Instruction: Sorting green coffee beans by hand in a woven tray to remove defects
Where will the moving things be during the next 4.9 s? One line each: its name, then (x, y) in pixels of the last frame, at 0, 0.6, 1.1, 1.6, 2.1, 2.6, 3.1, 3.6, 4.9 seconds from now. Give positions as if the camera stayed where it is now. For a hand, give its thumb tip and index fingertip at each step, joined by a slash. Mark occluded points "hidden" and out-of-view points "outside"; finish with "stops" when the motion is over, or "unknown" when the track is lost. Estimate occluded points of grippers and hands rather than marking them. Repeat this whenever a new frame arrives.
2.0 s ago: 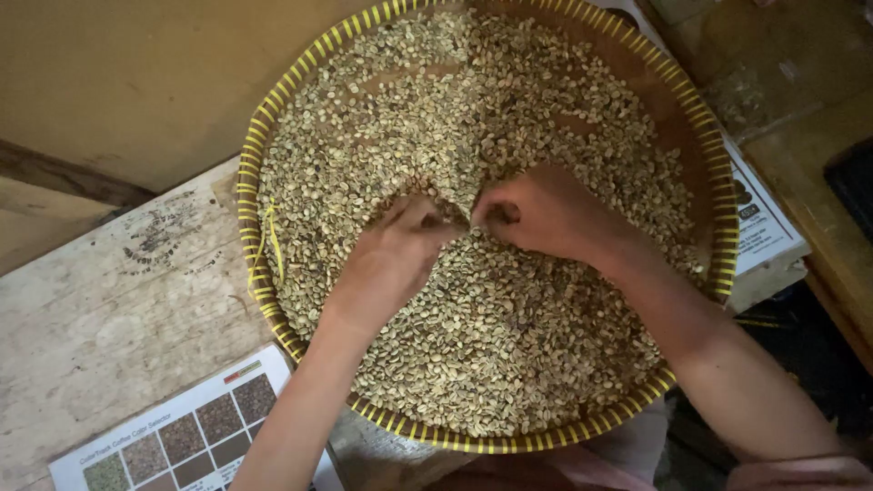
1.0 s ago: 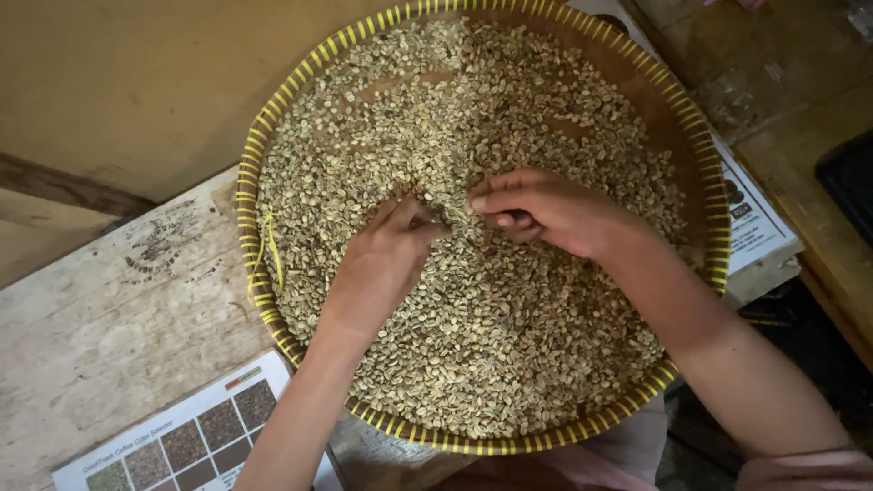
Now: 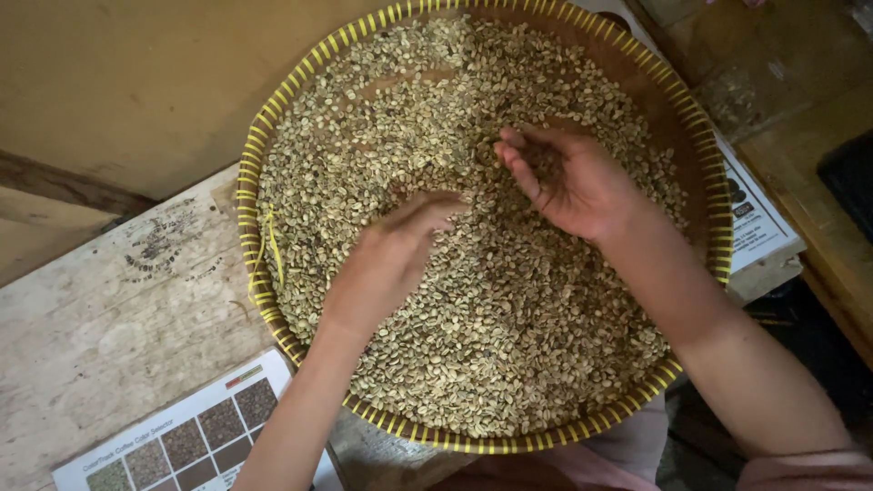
handful of defective coffee beans: (544, 165) (540, 173) hidden hidden hidden hidden hidden hidden (526, 179)
left hand: (423, 241)/(471, 212) (396, 231)/(419, 214) (438, 262)/(472, 255) (388, 237)/(428, 215) (392, 235)/(426, 216) (406, 232)/(427, 223) (421, 234)/(437, 231) (470, 277)/(474, 263) (451, 266)/(474, 256)
right hand: (534, 133)/(508, 134) (515, 148)/(494, 158) (491, 162)/(487, 193) (458, 262)/(457, 248) (455, 288)/(439, 274) (464, 263)/(450, 253) (473, 225)/(454, 230) (489, 181)/(480, 206) (507, 154)/(472, 147)

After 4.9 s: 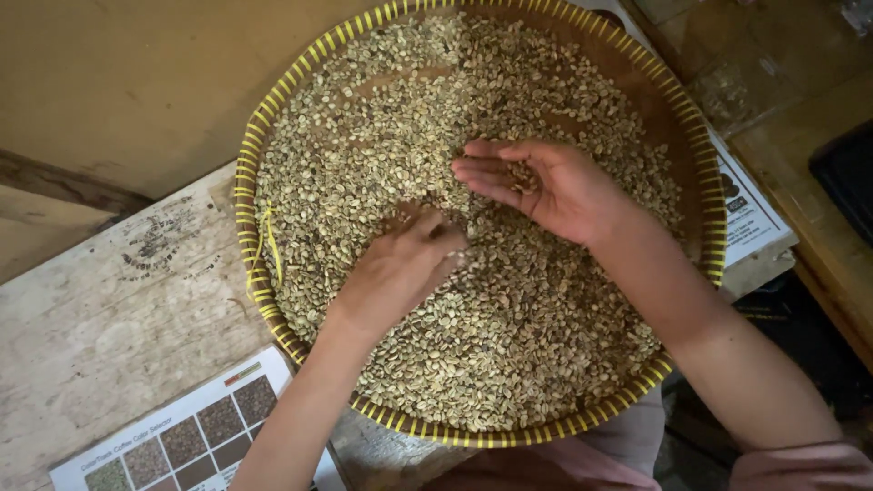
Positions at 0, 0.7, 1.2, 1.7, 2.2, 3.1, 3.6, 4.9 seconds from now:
left hand: (449, 262)/(471, 252) (500, 319)/(490, 266) (394, 210)/(418, 189) (379, 180)/(348, 154) (449, 217)/(474, 208) (406, 71)/(416, 64) (467, 129)/(496, 142) (468, 203)/(488, 200)
right hand: (503, 151)/(468, 145) (507, 133)/(507, 156) (509, 132)/(524, 159) (534, 111)/(555, 145) (547, 101)/(570, 140) (536, 108)/(561, 143) (535, 108)/(558, 142) (509, 129)/(531, 182)

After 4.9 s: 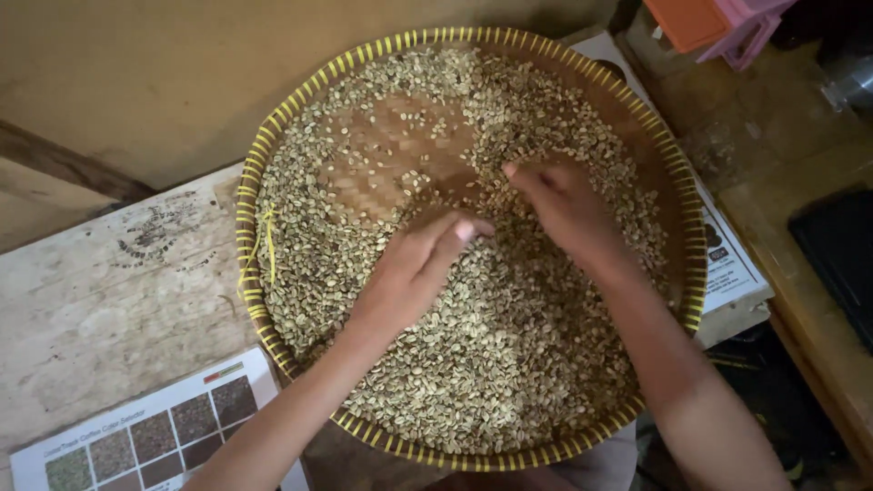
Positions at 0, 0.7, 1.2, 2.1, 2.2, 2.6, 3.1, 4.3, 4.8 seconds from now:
left hand: (469, 227)/(487, 226) (446, 344)/(470, 294) (466, 290)/(442, 208) (491, 293)/(472, 227) (491, 303)/(485, 241) (415, 248)/(427, 213) (404, 248)/(428, 227) (435, 283)/(451, 280) (431, 267)/(445, 262)
right hand: (513, 162)/(530, 213) (481, 199)/(521, 231) (496, 192)/(524, 229) (503, 179)/(529, 230) (494, 194)/(510, 230) (465, 269)/(477, 268) (459, 254)/(446, 240) (488, 262)/(472, 246) (478, 300)/(465, 281)

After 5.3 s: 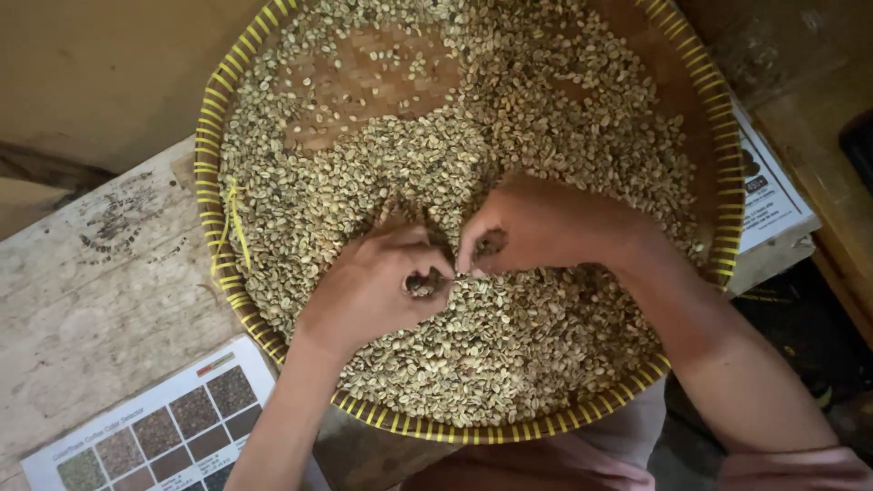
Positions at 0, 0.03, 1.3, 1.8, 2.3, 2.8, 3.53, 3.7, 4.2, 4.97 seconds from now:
left hand: (448, 290)/(447, 278) (448, 295)/(447, 282) (448, 278)/(451, 269) (440, 259)/(452, 259) (442, 257)/(451, 263) (439, 262)/(448, 262) (445, 256)/(465, 247) (438, 253)/(457, 244) (453, 242)/(461, 237) (429, 219)/(433, 212)
right hand: (474, 276)/(461, 264) (474, 279)/(462, 268) (473, 216)/(489, 240) (480, 242)/(469, 250) (511, 296)/(496, 294) (501, 288)/(492, 287) (479, 199)/(485, 225) (478, 201)/(489, 227) (480, 199)/(467, 230) (472, 168)/(451, 202)

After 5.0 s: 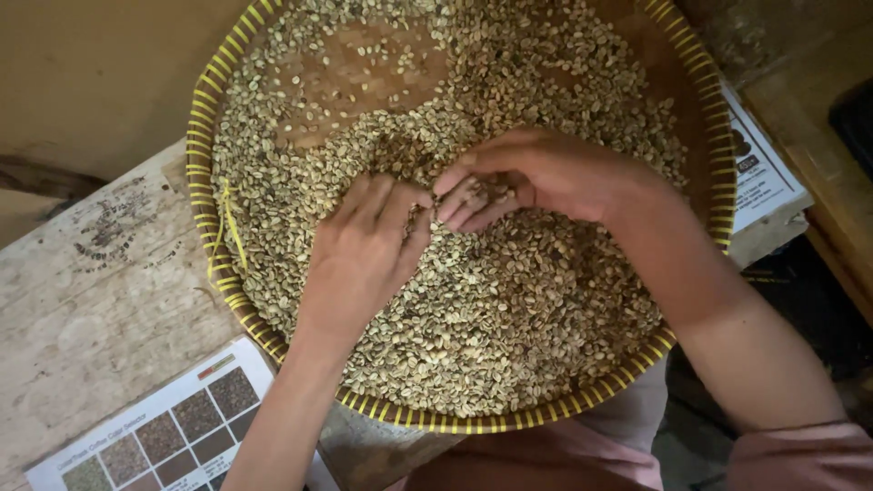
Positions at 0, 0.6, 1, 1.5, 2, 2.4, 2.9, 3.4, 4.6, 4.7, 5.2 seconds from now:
handful of defective coffee beans: (486, 190) (479, 178) hidden hidden hidden hidden hidden hidden (494, 190) (497, 191) (501, 179)
left hand: (418, 211)/(422, 203) (414, 204)/(415, 185) (408, 221)/(424, 204) (427, 254)/(431, 243) (425, 254)/(427, 243) (428, 254)/(427, 240) (424, 256)/(429, 244) (442, 248)/(441, 240) (432, 240)/(429, 232) (431, 245)/(431, 236) (442, 246)/(444, 235)
right hand: (458, 157)/(439, 192) (457, 152)/(432, 168) (455, 173)/(471, 198) (462, 233)/(452, 233) (450, 244)/(437, 230) (450, 250)/(441, 238) (456, 225)/(449, 222) (456, 169)/(481, 211) (454, 165)/(450, 207) (454, 167)/(455, 205) (468, 155)/(454, 168)

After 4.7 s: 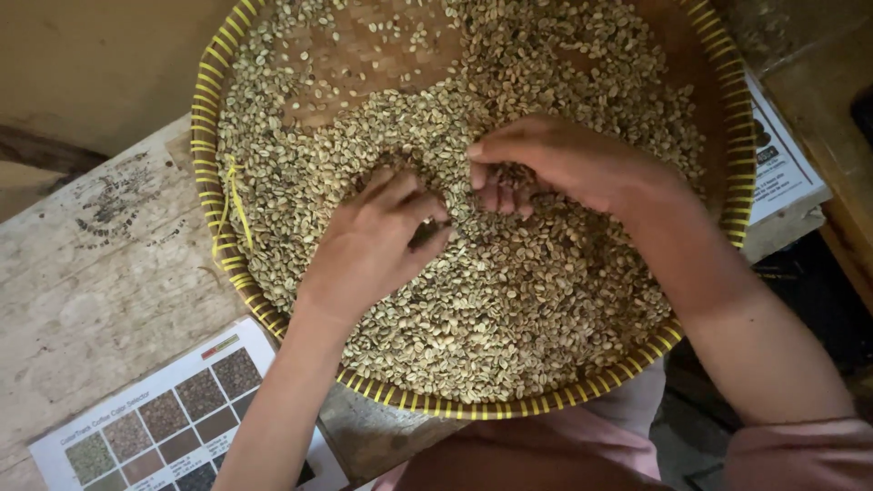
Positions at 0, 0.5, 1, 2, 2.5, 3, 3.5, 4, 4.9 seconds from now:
left hand: (444, 230)/(443, 221) (454, 232)/(457, 220) (442, 230)/(455, 221) (412, 194)/(423, 182) (404, 192)/(419, 180) (385, 203)/(423, 177) (416, 202)/(430, 191) (460, 221)/(437, 196) (394, 198)/(432, 192)
right hand: (471, 149)/(469, 190) (485, 138)/(469, 152) (504, 228)/(495, 219) (474, 154)/(455, 149) (479, 131)/(471, 132) (487, 149)/(473, 132) (473, 203)/(463, 188) (476, 188)/(464, 182) (484, 191)/(479, 187)

